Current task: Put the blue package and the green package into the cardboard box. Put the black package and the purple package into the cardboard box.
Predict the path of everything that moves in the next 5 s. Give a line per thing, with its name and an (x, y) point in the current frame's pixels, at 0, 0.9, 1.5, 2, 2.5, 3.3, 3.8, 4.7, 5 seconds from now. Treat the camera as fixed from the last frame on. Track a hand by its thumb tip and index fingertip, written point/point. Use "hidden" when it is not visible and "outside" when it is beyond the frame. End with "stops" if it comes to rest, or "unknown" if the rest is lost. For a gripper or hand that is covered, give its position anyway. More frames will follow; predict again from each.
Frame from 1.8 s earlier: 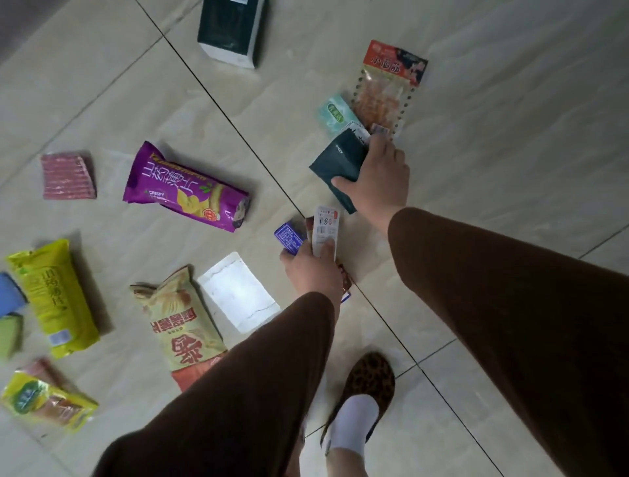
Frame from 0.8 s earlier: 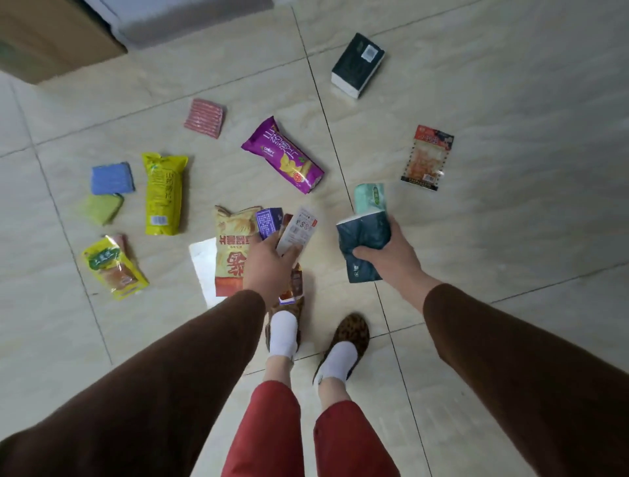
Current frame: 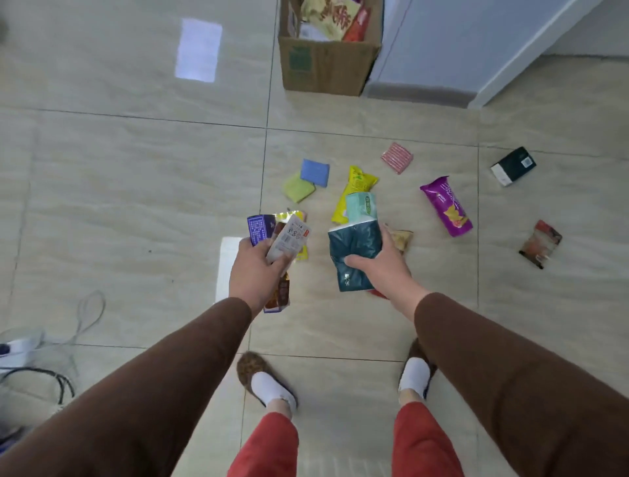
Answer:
blue box with small snack packets: (273, 241) (198, 66) outside outside outside outside outside hidden hidden
dark green and mint tissue packs: (356, 246) (268, 102) (283, 31) (315, 5) outside outside outside outside hidden
left hand: (289, 251)/(284, 248) (183, 17)/(186, 22) outside outside outside outside (230, 29)/(256, 39) (324, 221)/(347, 226) (372, 284)/(395, 282)
right hand: (343, 262)/(365, 226) (223, 51)/(259, 38) outside outside outside outside (201, 80)/(221, 100) (305, 279)/(327, 293) (370, 353)/(390, 361)

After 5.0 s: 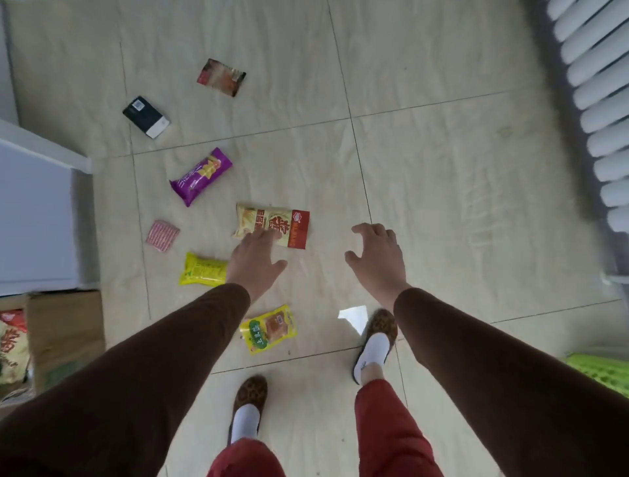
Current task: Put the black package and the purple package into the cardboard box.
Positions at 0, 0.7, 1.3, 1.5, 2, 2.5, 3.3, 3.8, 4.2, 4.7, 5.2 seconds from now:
black tissue pack with barcode: (145, 117) (145, 117) (145, 117) (145, 117) (145, 117) (149, 115) (163, 216) (162, 224) (187, 201) (206, 229) (306, 348)
purple snack bag: (200, 176) (200, 176) (200, 176) (200, 176) (200, 176) (200, 176) (200, 176) (201, 178) (193, 163) (166, 164) (237, 270)
orange snack packet with red top: (221, 78) (221, 78) (221, 78) (221, 78) (221, 78) (219, 80) (194, 173) (204, 184) (197, 168) (177, 171) (252, 282)
left hand: (285, 262)/(279, 237) (279, 134)/(265, 122) (226, 79)/(210, 78) (206, 86)/(193, 87) (170, 111)/(157, 113) (159, 112)/(142, 127) (166, 210)/(168, 229) (163, 219)/(150, 252) (191, 196)/(190, 213) (209, 225)/(211, 252) (303, 330)/(301, 362)
right hand: (352, 251)/(356, 228) (333, 95)/(327, 76) (247, 24)/(238, 14) (220, 33)/(212, 24) (214, 70)/(219, 58) (227, 94)/(225, 67) (201, 174)/(199, 170) (208, 186)/(199, 173) (203, 172)/(196, 168) (183, 175)/(168, 165) (255, 285)/(231, 264)

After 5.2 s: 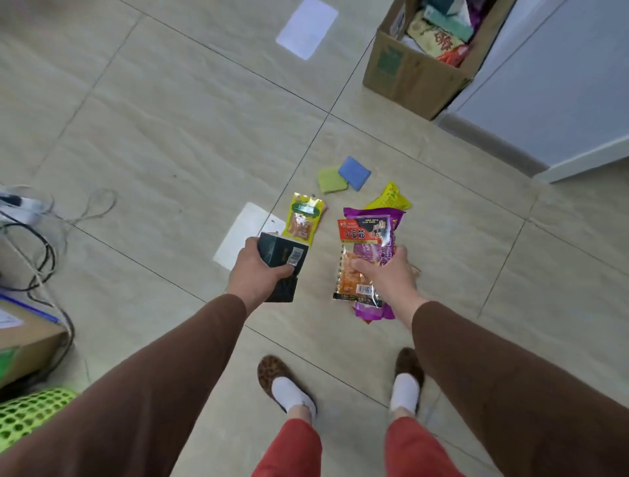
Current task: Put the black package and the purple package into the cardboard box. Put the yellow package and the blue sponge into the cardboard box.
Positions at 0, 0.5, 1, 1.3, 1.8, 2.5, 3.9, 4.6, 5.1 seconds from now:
black tissue pack with barcode: (280, 266) (249, 173) (252, 66) (275, 8) outside outside (475, 7) stops
purple snack bag: (378, 254) (337, 179) (323, 77) (340, 43) (414, 13) (448, 28) (434, 45) stops
orange snack packet with red top: (360, 259) (320, 187) (308, 84) (324, 44) (401, 8) (443, 16) (446, 26) stops
left hand: (292, 269)/(270, 247) (253, 158)/(238, 134) (250, 24)/(245, 5) outside outside outside (354, 31)/(377, 52) (354, 137)/(361, 158) (355, 171)/(357, 191)
right hand: (356, 259)/(385, 250) (308, 174)/(339, 173) (291, 42)/(324, 55) outside/(340, 12) outside outside (313, 64)/(321, 91) (301, 190)/(315, 205) (299, 211)/(316, 222)

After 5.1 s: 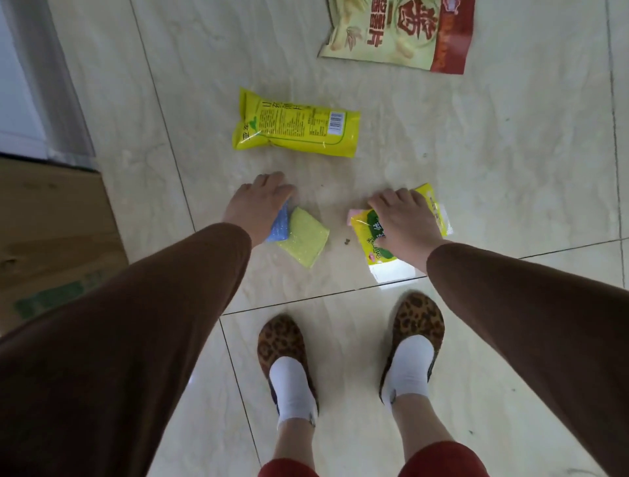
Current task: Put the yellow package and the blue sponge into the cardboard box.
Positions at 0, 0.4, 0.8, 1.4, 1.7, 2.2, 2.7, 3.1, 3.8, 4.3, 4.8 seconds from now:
long yellow snack bag: (297, 126) (297, 126) (297, 126) (301, 127) (302, 125) (301, 134) (199, 196) outside outside outside outside
blue sponge: (278, 224) (292, 240) (318, 257) (314, 155) (309, 157) (316, 172) (232, 278) outside outside outside outside
light green sponge: (305, 237) (305, 237) (327, 234) (319, 171) (314, 136) (318, 144) (209, 225) outside outside outside outside
yellow packet with green label: (388, 231) (397, 238) (387, 248) (411, 102) (397, 68) (408, 127) (375, 213) outside outside outside outside
beige and red chip bag: (398, 31) (398, 31) (398, 31) (398, 31) (392, 15) (390, 71) (323, 109) (77, 343) outside outside outside
left hand: (261, 217)/(285, 190) (284, 242)/(285, 228) (308, 252)/(316, 210) (306, 159)/(299, 123) (311, 155)/(301, 101) (311, 158)/(288, 122) (221, 259)/(156, 218) outside outside outside outside
right hand: (384, 245)/(378, 209) (389, 229)/(391, 214) (370, 234)/(384, 209) (403, 65)/(415, 63) (371, 33)/(386, 22) (388, 98)/(407, 91) (335, 163)/(373, 153) (91, 427)/(146, 411) outside outside outside

